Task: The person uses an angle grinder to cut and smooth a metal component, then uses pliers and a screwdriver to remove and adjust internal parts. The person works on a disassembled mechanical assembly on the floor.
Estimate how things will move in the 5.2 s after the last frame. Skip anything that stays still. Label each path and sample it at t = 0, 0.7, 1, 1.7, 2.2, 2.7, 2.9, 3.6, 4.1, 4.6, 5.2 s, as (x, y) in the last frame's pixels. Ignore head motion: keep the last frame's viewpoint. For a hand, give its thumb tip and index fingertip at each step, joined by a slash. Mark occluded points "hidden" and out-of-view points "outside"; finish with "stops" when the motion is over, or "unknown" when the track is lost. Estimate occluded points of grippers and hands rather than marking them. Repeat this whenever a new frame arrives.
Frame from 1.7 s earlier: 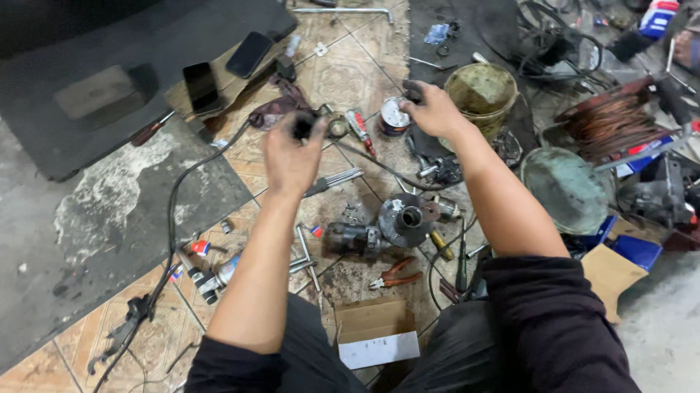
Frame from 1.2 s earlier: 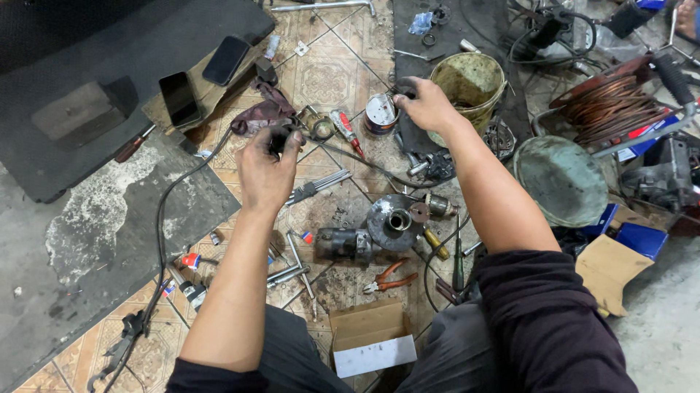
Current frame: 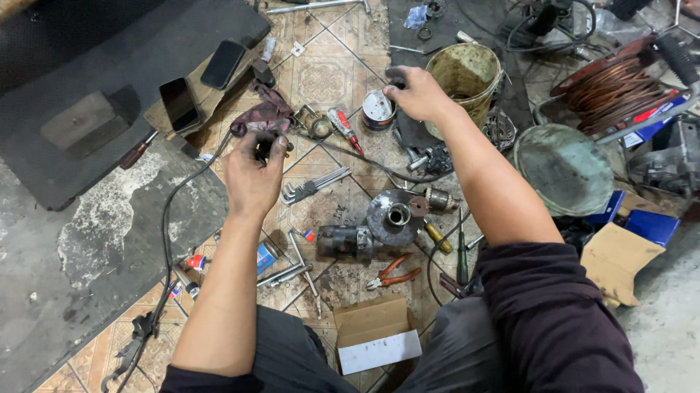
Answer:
black solenoid cap with terminal bolts: (266, 145) (265, 145) (265, 146) (265, 146) (263, 149) (269, 143) (289, 133) (305, 131) (301, 132) (297, 136) (270, 136)
left hand: (282, 141)/(276, 142) (282, 142)/(274, 144) (282, 144)/(274, 145) (282, 144)/(275, 144) (281, 146)/(274, 146) (281, 138)/(277, 143) (287, 129)/(293, 134) (303, 132)/(304, 131) (297, 135)/(299, 134) (294, 133)/(298, 135) (275, 134)/(277, 136)
right hand: (380, 87)/(382, 66) (375, 91)/(378, 73) (373, 93)/(376, 75) (372, 96)/(373, 77) (370, 98)/(370, 79) (353, 106)/(353, 90) (314, 120)/(316, 122) (324, 115)/(331, 138) (312, 126)/(322, 129) (310, 141)/(323, 130) (364, 60)/(350, 87)

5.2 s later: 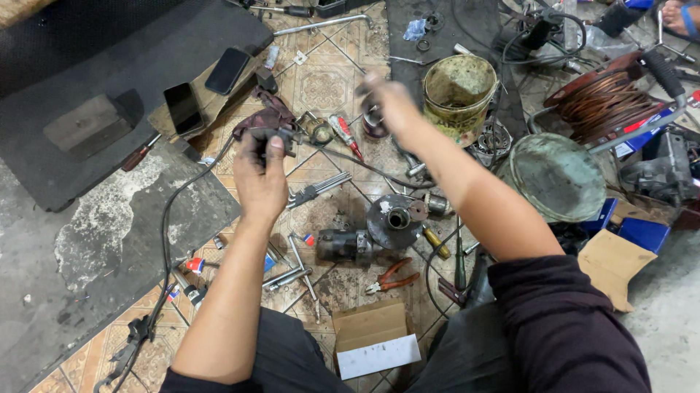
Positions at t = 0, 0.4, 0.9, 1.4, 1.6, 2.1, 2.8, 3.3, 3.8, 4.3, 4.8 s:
black solenoid cap with terminal bolts: (273, 140) (270, 148) (261, 157) (257, 160) (256, 160) (255, 162) (256, 161) (258, 163) (252, 163) (250, 151) (260, 155)
left hand: (278, 138)/(279, 140) (270, 145)/(270, 148) (262, 154)/(261, 155) (256, 157)/(256, 157) (256, 158)/(254, 159) (255, 159)/(253, 161) (258, 157)/(255, 158) (260, 159)/(257, 159) (256, 158)/(254, 161) (239, 145)/(247, 149) (250, 145)/(261, 148)
right hand: (365, 68)/(351, 94) (450, 32)/(422, 49) (463, 31)/(431, 44) (451, 37)/(416, 50) (437, 46)/(402, 60) (416, 48)/(410, 40) (427, 45)/(417, 51) (426, 41)/(418, 56) unknown

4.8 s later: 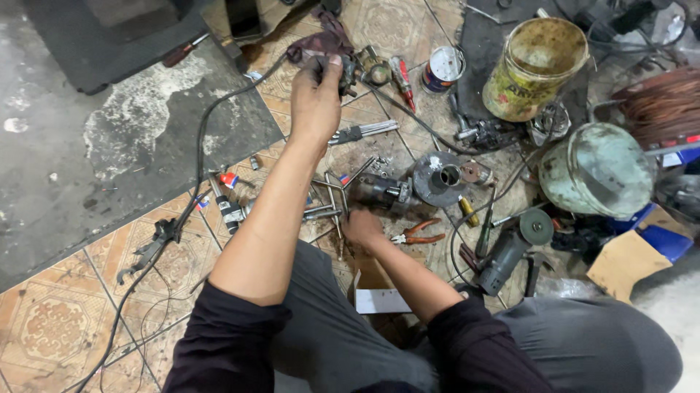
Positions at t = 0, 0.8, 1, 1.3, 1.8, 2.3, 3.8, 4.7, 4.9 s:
black solenoid cap with terminal bolts: (339, 72) (357, 77) (353, 80) (346, 77) (311, 59) (335, 75) (353, 99) (336, 68) (336, 76)
Y-shaped socket wrench: (342, 188) (345, 191) (345, 190) (344, 189) (385, 130) (458, 139) (463, 165) (453, 134) (414, 161)
left hand: (335, 58)/(339, 66) (350, 61)/(358, 66) (345, 59)/(354, 69) (330, 56)/(327, 53) (320, 48)/(324, 59) (341, 58)/(335, 75) (363, 74)/(357, 92) (335, 44)/(336, 55) (341, 51)/(338, 64)
right hand: (334, 212)/(348, 216) (355, 227)/(360, 220) (355, 219)/(361, 213) (336, 220)/(350, 218) (373, 144)/(376, 136) (453, 136)/(456, 128) (480, 154)/(449, 140) (455, 139)/(452, 138) (439, 144)/(420, 150)

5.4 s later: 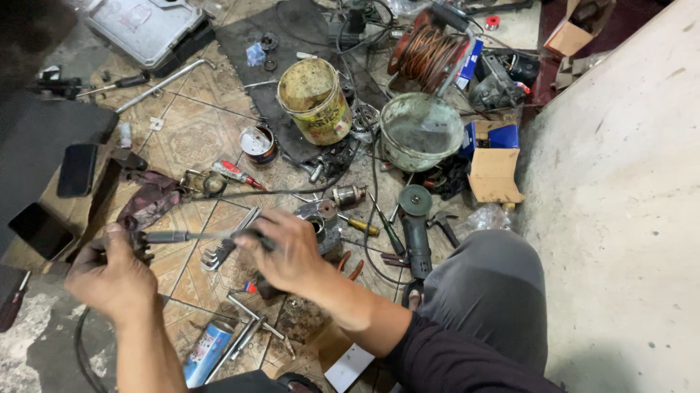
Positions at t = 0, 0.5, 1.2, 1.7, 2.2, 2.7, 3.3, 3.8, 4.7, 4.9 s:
black solenoid cap with terminal bolts: (131, 245) (148, 241) (145, 244) (149, 241) (153, 241) (185, 241) (151, 243) (155, 238) (173, 233) (131, 241)
Y-shaped socket wrench: (241, 234) (254, 217) (262, 246) (263, 243) (273, 240) (251, 238) (243, 239) (233, 251) (193, 244) (153, 254)
left hand: (120, 224)/(128, 233) (133, 223)/(139, 232) (132, 221)/(139, 238) (138, 220)/(146, 235) (141, 221)/(148, 236) (165, 215)/(176, 232) (133, 224)/(142, 235) (140, 217)/(154, 231) (154, 213)/(170, 224) (121, 221)/(137, 229)
right hand: (242, 241)/(248, 243) (245, 234)/(250, 230) (257, 216)/(245, 240) (249, 220)/(245, 243) (251, 222)/(254, 242) (238, 258)/(235, 245) (262, 218)/(245, 228) (258, 216)/(250, 237) (251, 237)/(250, 224) (240, 232)/(229, 217)

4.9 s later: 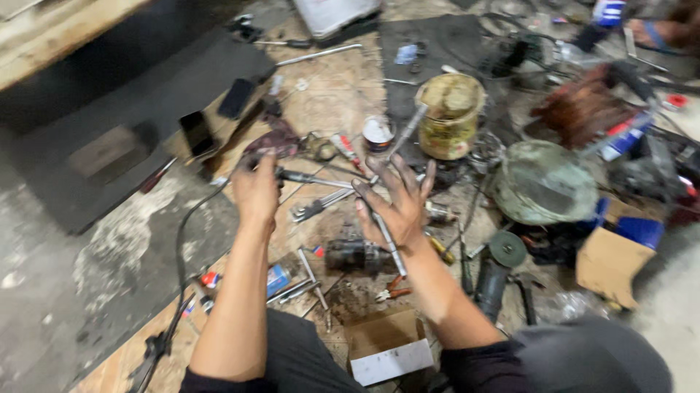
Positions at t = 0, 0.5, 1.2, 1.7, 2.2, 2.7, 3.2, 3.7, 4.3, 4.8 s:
black solenoid cap with terminal bolts: (270, 172) (311, 186) (299, 178) (333, 187) (331, 188) (335, 184) (337, 184) (345, 191) (355, 193) (360, 197)
Y-shaped socket wrench: (366, 188) (391, 217) (427, 226) (391, 320) (392, 333) stops
left hand: (272, 154)/(277, 165) (301, 166)/(307, 175) (299, 177)/(303, 177) (331, 179)/(335, 185) (319, 172)/(336, 192) (325, 171)/(343, 182) (319, 171)/(347, 177) (327, 180)/(360, 188) (343, 184)/(361, 193) (352, 190)/(362, 199)
right hand: (361, 203)/(360, 187) (385, 231)/(376, 202) (424, 240)/(415, 211) (392, 331)/(367, 312) (361, 305)/(349, 299) (349, 294)/(345, 287) (407, 210)/(405, 215) (389, 218)/(390, 211) (419, 199)/(419, 191) (425, 223)/(433, 210)

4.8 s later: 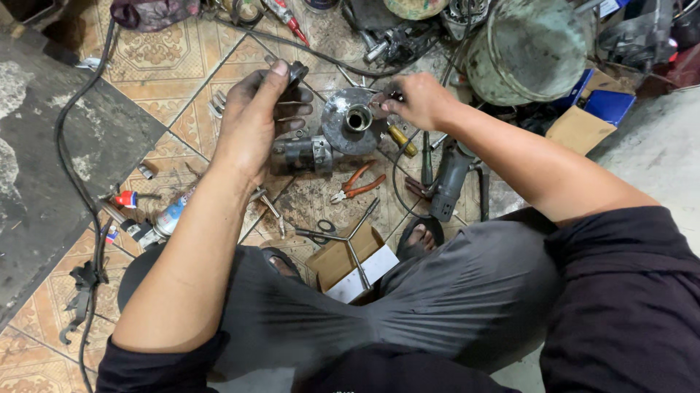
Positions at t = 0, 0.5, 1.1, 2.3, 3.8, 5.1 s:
black solenoid cap with terminal bolts: (291, 77) (286, 80) (288, 89) (295, 110) hidden (332, 103)
round solenoid core with copper contact plate: (381, 105) (381, 105) (379, 106) (382, 108) (408, 80) (394, 93)
left hand: (277, 67)/(295, 80) (276, 70)/(291, 83) (283, 81)/(291, 90) (297, 108)/(293, 113) (357, 149)/(354, 112) (339, 89)/(343, 90)
right hand: (384, 107)/(393, 89) (378, 110)/(386, 97) (381, 109)/(382, 98) (382, 126)/(383, 97) (402, 108)/(406, 71) (395, 119)/(390, 85)

